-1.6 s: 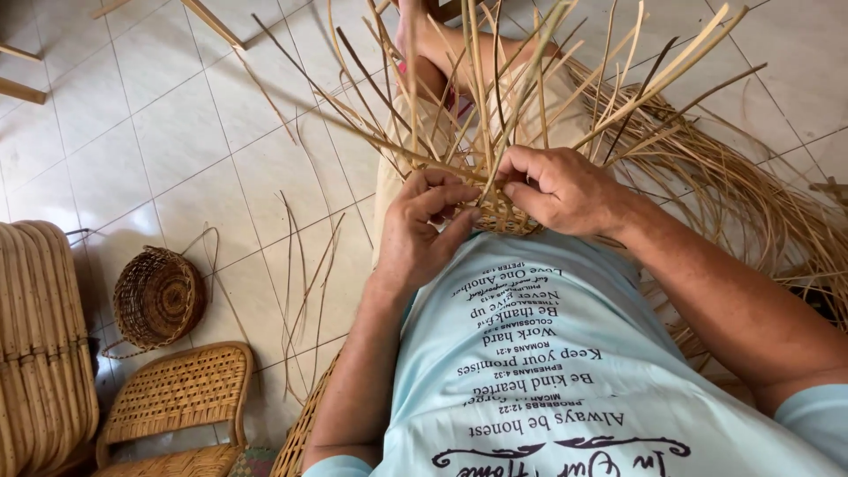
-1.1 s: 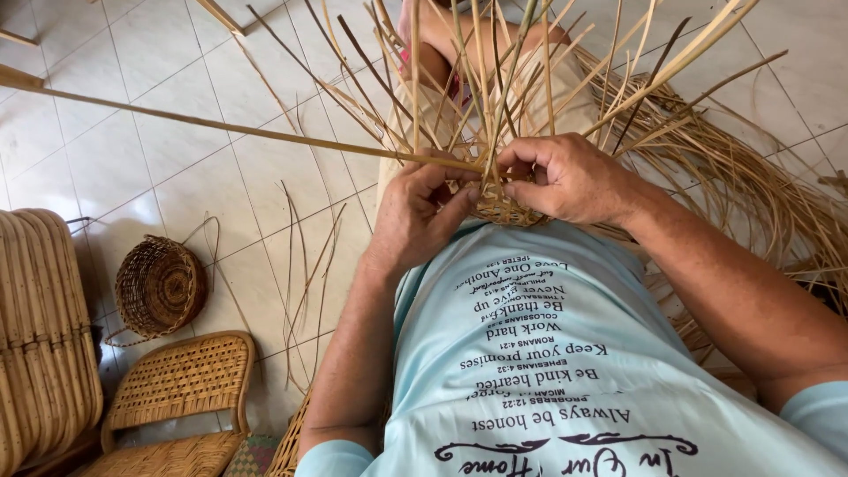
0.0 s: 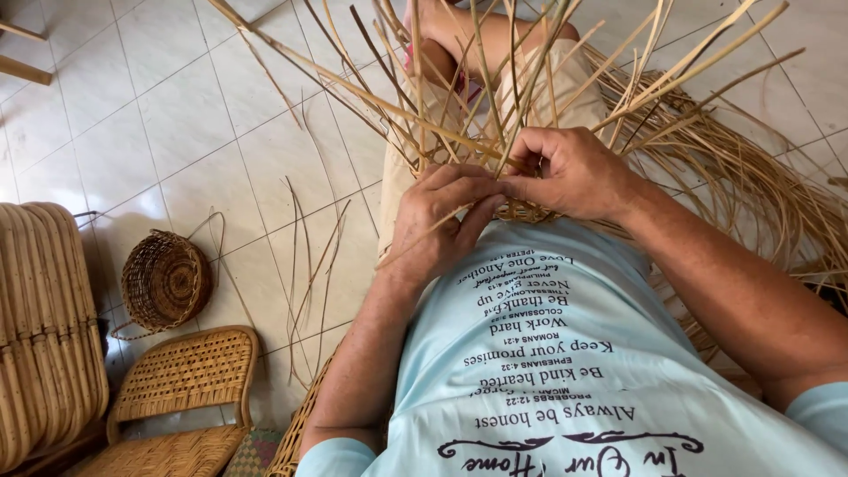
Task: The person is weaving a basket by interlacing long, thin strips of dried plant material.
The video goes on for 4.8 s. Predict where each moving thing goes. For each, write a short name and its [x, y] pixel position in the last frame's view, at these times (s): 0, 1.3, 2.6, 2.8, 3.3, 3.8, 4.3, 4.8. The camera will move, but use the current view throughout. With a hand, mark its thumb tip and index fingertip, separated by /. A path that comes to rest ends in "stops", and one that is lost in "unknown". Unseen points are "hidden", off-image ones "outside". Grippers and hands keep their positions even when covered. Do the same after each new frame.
partly woven basket with long spokes: [506, 188] [501, 187] [491, 187] [490, 187] [494, 184] [488, 185] [502, 198] [510, 192]
long rattan weaving strip: [358, 91] hidden hidden hidden [366, 120] [295, 180] [389, 259] [263, 233]
left hand: [502, 197]/[508, 187] [477, 158]/[431, 104] [478, 178]/[474, 154] [480, 183]/[472, 161] [487, 179]/[473, 157] [468, 173]/[455, 138] [474, 185]/[479, 159] [497, 187]/[497, 157]
right hand: [499, 187]/[511, 175] [557, 170]/[561, 175] [499, 156]/[499, 163] [502, 173]/[499, 153] [537, 176]/[504, 155] [522, 182]/[502, 173] [545, 180]/[531, 184] [530, 189]/[510, 166]

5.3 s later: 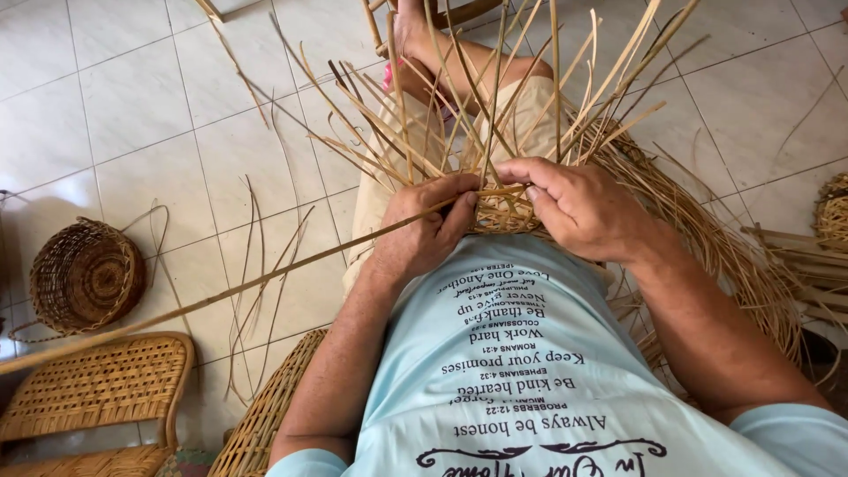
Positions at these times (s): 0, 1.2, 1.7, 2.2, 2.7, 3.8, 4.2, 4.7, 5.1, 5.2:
long rattan weaving strip: [265, 278] [293, 319] [271, 296] [264, 292] [255, 197] [256, 185] [261, 194] [266, 176] [306, 171] [318, 183]
left hand: [474, 195]/[486, 182] [485, 191]/[493, 181] [481, 194]/[495, 187] [475, 191]/[488, 181] [469, 204]/[469, 170] [479, 188]/[485, 166] [495, 194]/[495, 179] [491, 193]/[492, 177] [495, 192]/[492, 186] [499, 193]/[495, 188]
right hand: [534, 188]/[500, 167] [516, 193]/[504, 182] [521, 192]/[494, 180] [511, 196]/[499, 197] [513, 196]/[496, 183] [513, 188]/[502, 166] [513, 185]/[504, 164] [517, 186]/[516, 175] stops

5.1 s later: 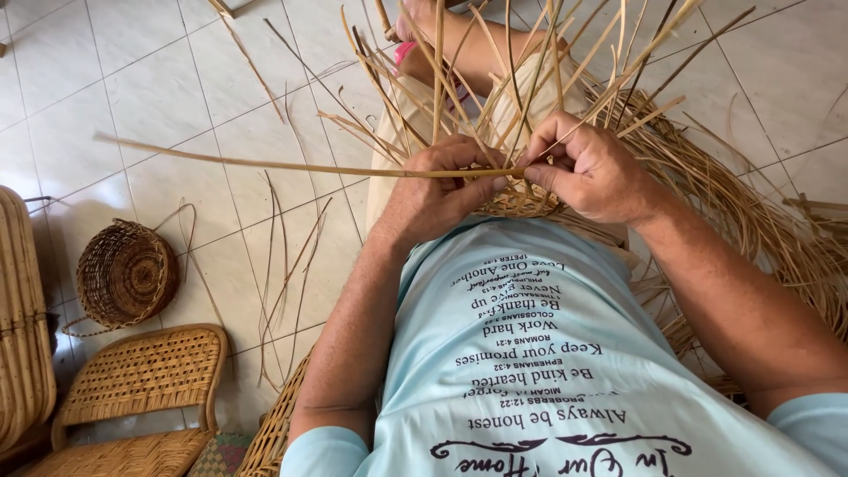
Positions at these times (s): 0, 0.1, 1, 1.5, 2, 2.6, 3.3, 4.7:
partly woven basket with long spokes: [519, 191] [519, 190] [501, 186] [495, 184] [507, 191] [509, 194] [491, 185] [505, 193]
long rattan weaving strip: [311, 168] [324, 180] [358, 68] [348, 66] [339, 72] [285, 159] [280, 134] [300, 168]
left hand: [504, 181]/[501, 174] [508, 181]/[504, 177] [475, 150]/[471, 137] [444, 127]/[424, 80] [480, 169]/[492, 156] [500, 178]/[510, 167] [447, 141]/[447, 130] [477, 184]/[489, 184]

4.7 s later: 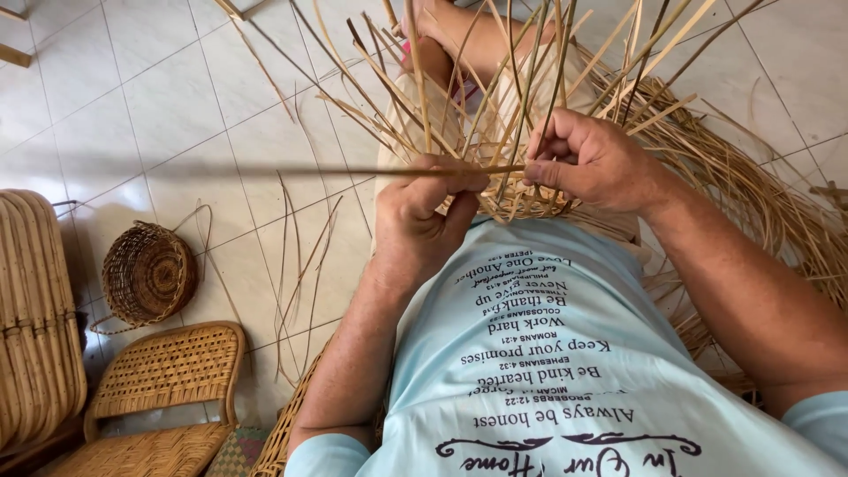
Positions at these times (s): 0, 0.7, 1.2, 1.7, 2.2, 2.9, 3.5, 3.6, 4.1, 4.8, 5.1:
partly woven basket with long spokes: [509, 189] [508, 185] [511, 184] [509, 186] [512, 194] [501, 194] [494, 194] [488, 192] [480, 182] [500, 195] [499, 199]
long rattan weaving strip: [305, 170] [273, 137] [282, 191] [280, 196] [341, 210] [290, 229] [303, 207] [266, 242] [310, 191] [265, 287] [280, 226]
left hand: [479, 181]/[491, 181] [506, 206]/[509, 208] [497, 197]/[505, 203] [497, 202]/[503, 197] [492, 202]/[495, 208] [494, 169]/[501, 156] [491, 163]/[481, 154] [482, 121]/[471, 122] [391, 65]/[374, 70] [494, 172]/[502, 150] [502, 166]/[476, 152]
right hand: [526, 165]/[530, 151] [519, 201]/[538, 168] [514, 185]/[535, 176] [520, 185]/[520, 175] [514, 189]/[527, 188] [510, 184]/[507, 176] [520, 189]/[519, 182] [514, 195]/[524, 188] [525, 179]/[534, 183] stops

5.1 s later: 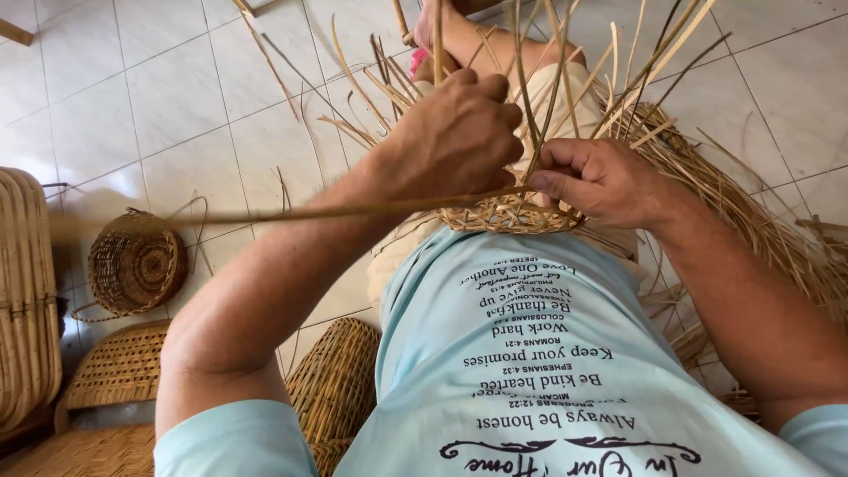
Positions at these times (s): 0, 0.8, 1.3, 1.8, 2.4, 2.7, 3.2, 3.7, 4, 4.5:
partly woven basket with long spokes: [509, 204] [510, 205] [511, 184] [533, 190] [525, 191] [528, 192] [531, 197] [520, 199] [522, 199] [528, 198]
long rattan weaving strip: [292, 215] [276, 312] [448, 189] [398, 195] [396, 210] [393, 205] [398, 205] [397, 210] [385, 197] [387, 201]
left hand: [514, 172]/[489, 156] [503, 164]/[506, 138] [443, 260]/[433, 170] [521, 174]/[517, 168] [512, 198]/[510, 154] [515, 205]/[507, 165] [515, 210]/[505, 177] [512, 214]/[503, 176] [503, 196]/[502, 179] [505, 179]/[510, 168]
right hand: [531, 184]/[541, 196] [522, 198]/[521, 191] [545, 162]/[536, 175] [563, 164]/[534, 155] [550, 189]/[534, 140] [529, 212]/[532, 150] [547, 215]/[534, 153] [555, 191]/[534, 159] [548, 191]/[527, 161] [554, 182]/[525, 162]

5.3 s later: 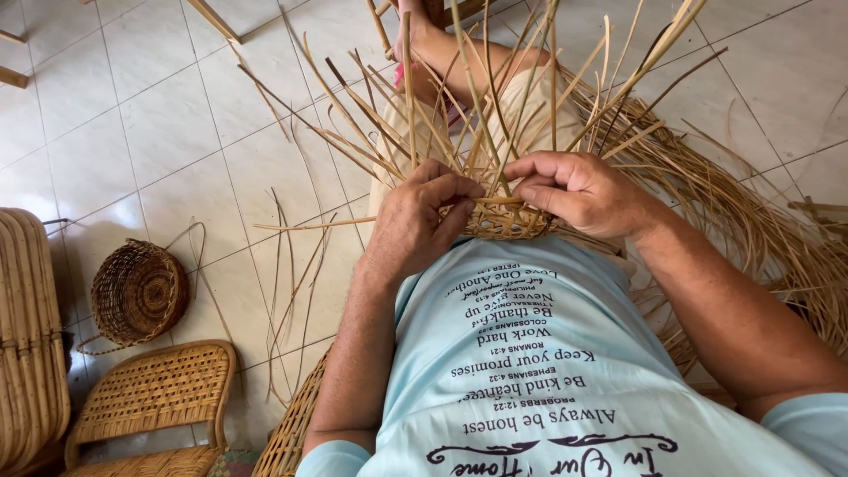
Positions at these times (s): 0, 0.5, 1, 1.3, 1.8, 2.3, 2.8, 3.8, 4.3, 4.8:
partly woven basket with long spokes: [501, 212] [501, 212] [501, 211] [501, 210] [503, 211] [491, 208] [503, 212] [482, 206] [503, 202] [490, 209]
long rattan weaving strip: [368, 220] [374, 220] [375, 229] [375, 228] [375, 227] [351, 194] [344, 203] [330, 220] [365, 181] [374, 209]
left hand: [472, 203]/[478, 193] [471, 203]/[478, 193] [471, 195]/[479, 186] [471, 192]/[479, 184] [472, 200]/[480, 190] [455, 194]/[466, 190] [569, 111]/[677, 62] [448, 255]/[428, 265] [500, 213]/[496, 170] [493, 202]/[482, 189]
right hand: [531, 194]/[503, 182] [534, 191]/[507, 180] [534, 191]/[504, 178] [535, 192]/[506, 179] [533, 192]/[503, 182] [516, 192]/[499, 189] [520, 192]/[535, 205] [517, 198]/[518, 200] [515, 193]/[503, 184] [500, 209]/[498, 200]

